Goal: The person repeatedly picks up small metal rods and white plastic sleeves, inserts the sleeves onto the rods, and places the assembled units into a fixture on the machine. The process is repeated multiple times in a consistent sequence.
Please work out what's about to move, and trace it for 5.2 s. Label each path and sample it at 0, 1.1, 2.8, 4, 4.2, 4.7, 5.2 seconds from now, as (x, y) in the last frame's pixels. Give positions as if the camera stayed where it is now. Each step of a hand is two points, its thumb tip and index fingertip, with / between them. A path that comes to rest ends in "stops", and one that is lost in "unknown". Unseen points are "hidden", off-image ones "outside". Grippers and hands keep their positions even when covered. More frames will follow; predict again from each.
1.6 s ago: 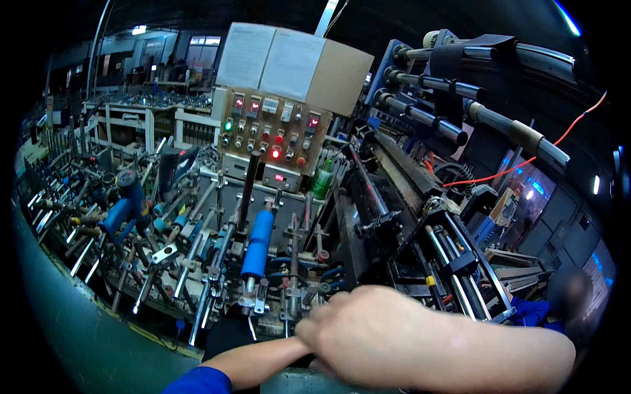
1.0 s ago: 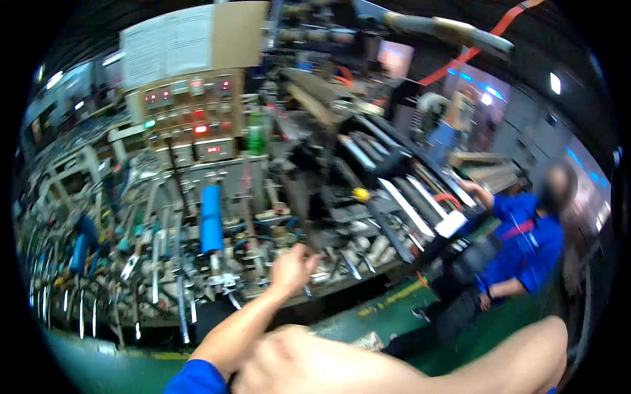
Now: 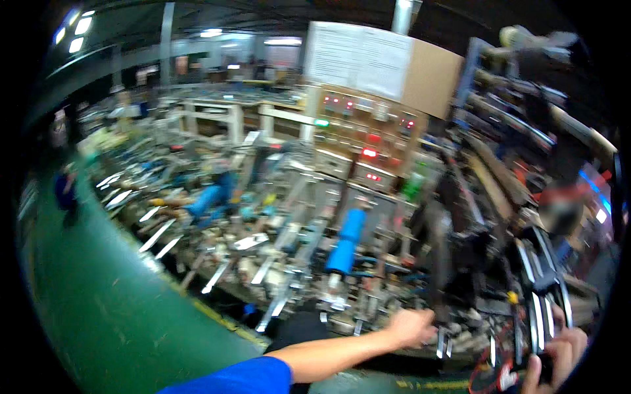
left hand: (434, 328)/(422, 322) (418, 336)/(413, 325) (388, 242)/(408, 254) (381, 314)/(384, 304) (377, 298)/(378, 297) (365, 303)/(363, 294) (358, 344)/(365, 322)
right hand: (541, 354)/(553, 343) (525, 362)/(546, 354) (386, 361)/(409, 335) outside (377, 391)/(376, 391) (374, 368)/(376, 366) (306, 391)/(311, 388)

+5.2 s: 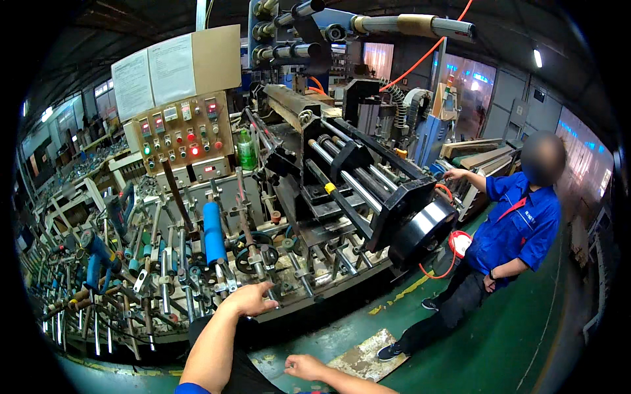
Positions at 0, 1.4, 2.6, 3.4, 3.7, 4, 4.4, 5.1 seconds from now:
left hand: (277, 307)/(271, 286) (333, 234)/(329, 186) (334, 240)/(334, 195) (265, 228)/(258, 223) (298, 290)/(308, 270) (312, 307)/(321, 288) (290, 294)/(300, 267) (238, 220)/(240, 226)
right hand: (284, 371)/(286, 366) (408, 183)/(411, 163) (391, 198)/(399, 175) (322, 303)/(327, 293) (299, 310)/(306, 309) (303, 311)/(307, 310) (299, 309)/(302, 307) (312, 287)/(312, 287)

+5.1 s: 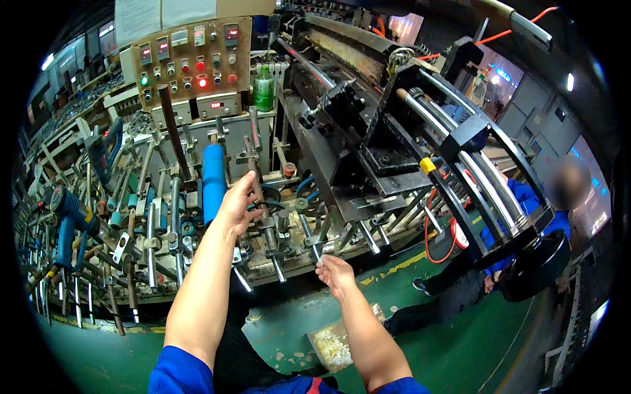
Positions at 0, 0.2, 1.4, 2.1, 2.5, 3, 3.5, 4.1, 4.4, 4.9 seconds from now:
left hand: (256, 173)/(254, 178) (294, 189)/(284, 175) (342, 280)/(323, 274) (302, 199)/(304, 220) (315, 214)/(316, 235) (277, 240)/(326, 238) (310, 219)/(330, 215) (225, 220)/(294, 204) (220, 213)/(287, 197) (226, 190)/(265, 197)
right hand: (325, 258)/(324, 257) (315, 253)/(313, 252) (324, 285)/(329, 278) (301, 221)/(305, 213) (305, 239)/(319, 227) (319, 322)/(323, 308) (236, 246)/(234, 227) (235, 181)/(229, 171) (246, 203)/(232, 190) (246, 211)/(236, 200)

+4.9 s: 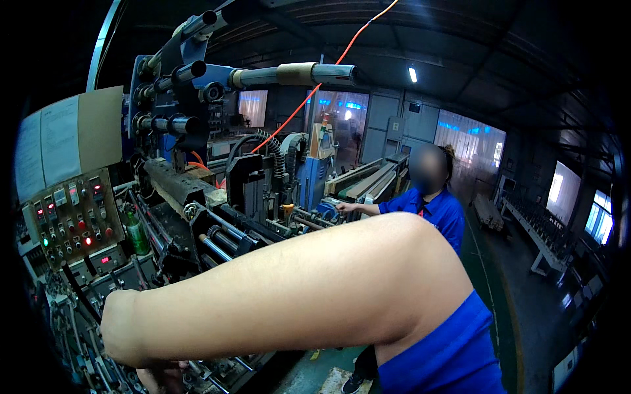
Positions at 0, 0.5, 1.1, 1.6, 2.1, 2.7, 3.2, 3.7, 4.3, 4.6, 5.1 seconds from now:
small translucent white plastic piece: hidden hidden (172, 347) (168, 345) (167, 349) (166, 343) (161, 340) (165, 346) (160, 343) (162, 345) (166, 348)
left hand: (132, 343)/(159, 340) (160, 345)/(167, 333) (179, 351)/(185, 343) (174, 352)/(184, 353) (169, 351)/(175, 353) (173, 352)/(167, 345) (162, 350)/(158, 346) (167, 353)/(162, 346) (175, 349)/(158, 339) (167, 351)/(161, 343) (173, 354)/(167, 350)
right hand: (147, 356)/(139, 351) (160, 350)/(158, 347) (169, 339)/(175, 328) (167, 334)/(167, 327) (171, 342)/(177, 333) (167, 331)/(167, 329) (168, 327)/(166, 325) (165, 326)/(160, 325) (159, 336)/(155, 330) (160, 336)/(155, 330) (170, 341)/(177, 336)

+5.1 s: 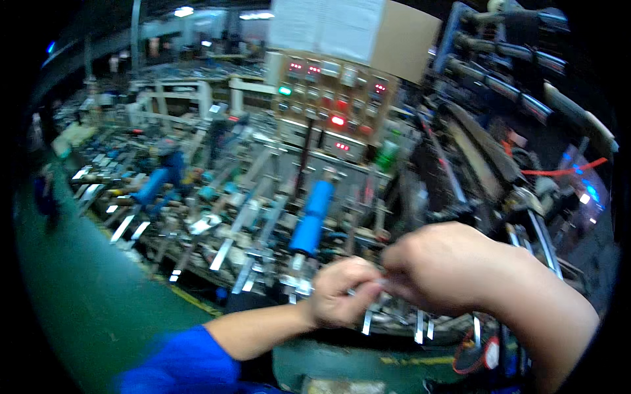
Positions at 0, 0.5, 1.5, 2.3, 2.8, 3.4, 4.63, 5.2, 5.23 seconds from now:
small translucent white plastic piece: (382, 283) (398, 302) (398, 305) (395, 309) (390, 322) hidden (378, 303) (385, 321) (385, 323)
left hand: (377, 290)/(376, 282) (396, 309)/(383, 304) (391, 311)/(379, 314) (388, 319)/(384, 314) (396, 336)/(386, 324) (378, 331)/(370, 335) (384, 311)/(377, 309) (375, 331)/(358, 329) (375, 333)/(358, 330)
right hand: (403, 286)/(408, 285) (409, 303)/(416, 298) (458, 266)/(471, 260) (397, 324)/(412, 306) (404, 327)/(421, 320) (380, 342)/(403, 332) (388, 309)/(408, 306) (385, 336)/(412, 329) (386, 336)/(413, 330)

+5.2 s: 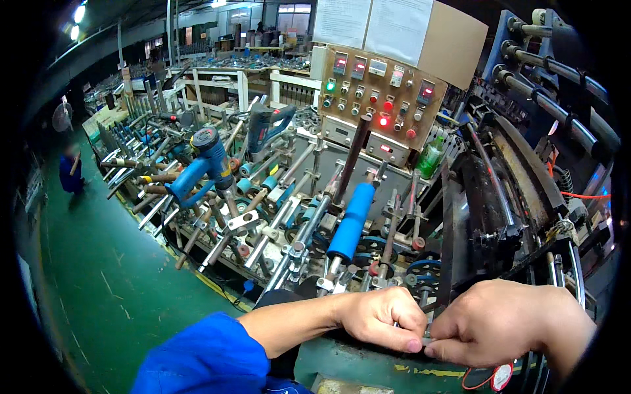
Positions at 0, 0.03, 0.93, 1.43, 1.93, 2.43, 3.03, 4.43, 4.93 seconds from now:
small translucent white plastic piece: (427, 341) (427, 343) (431, 299) (425, 294) (433, 299) (434, 305) hidden (428, 311) (430, 322)
left hand: (416, 350)/(398, 346) (416, 351)/(397, 346) (426, 306)/(429, 304) (422, 301)/(423, 299) (422, 297)/(425, 290) (428, 311)/(428, 302) (427, 322)/(423, 314) (426, 319)/(427, 311) (424, 332)/(416, 327)
right hand: (428, 357)/(451, 351) (428, 357)/(452, 352) (458, 309)/(459, 309) (446, 306)/(456, 307) (443, 313)/(456, 312) (440, 317)/(456, 313) (442, 319)/(453, 318) (437, 327)/(460, 322) (445, 330)/(462, 329)

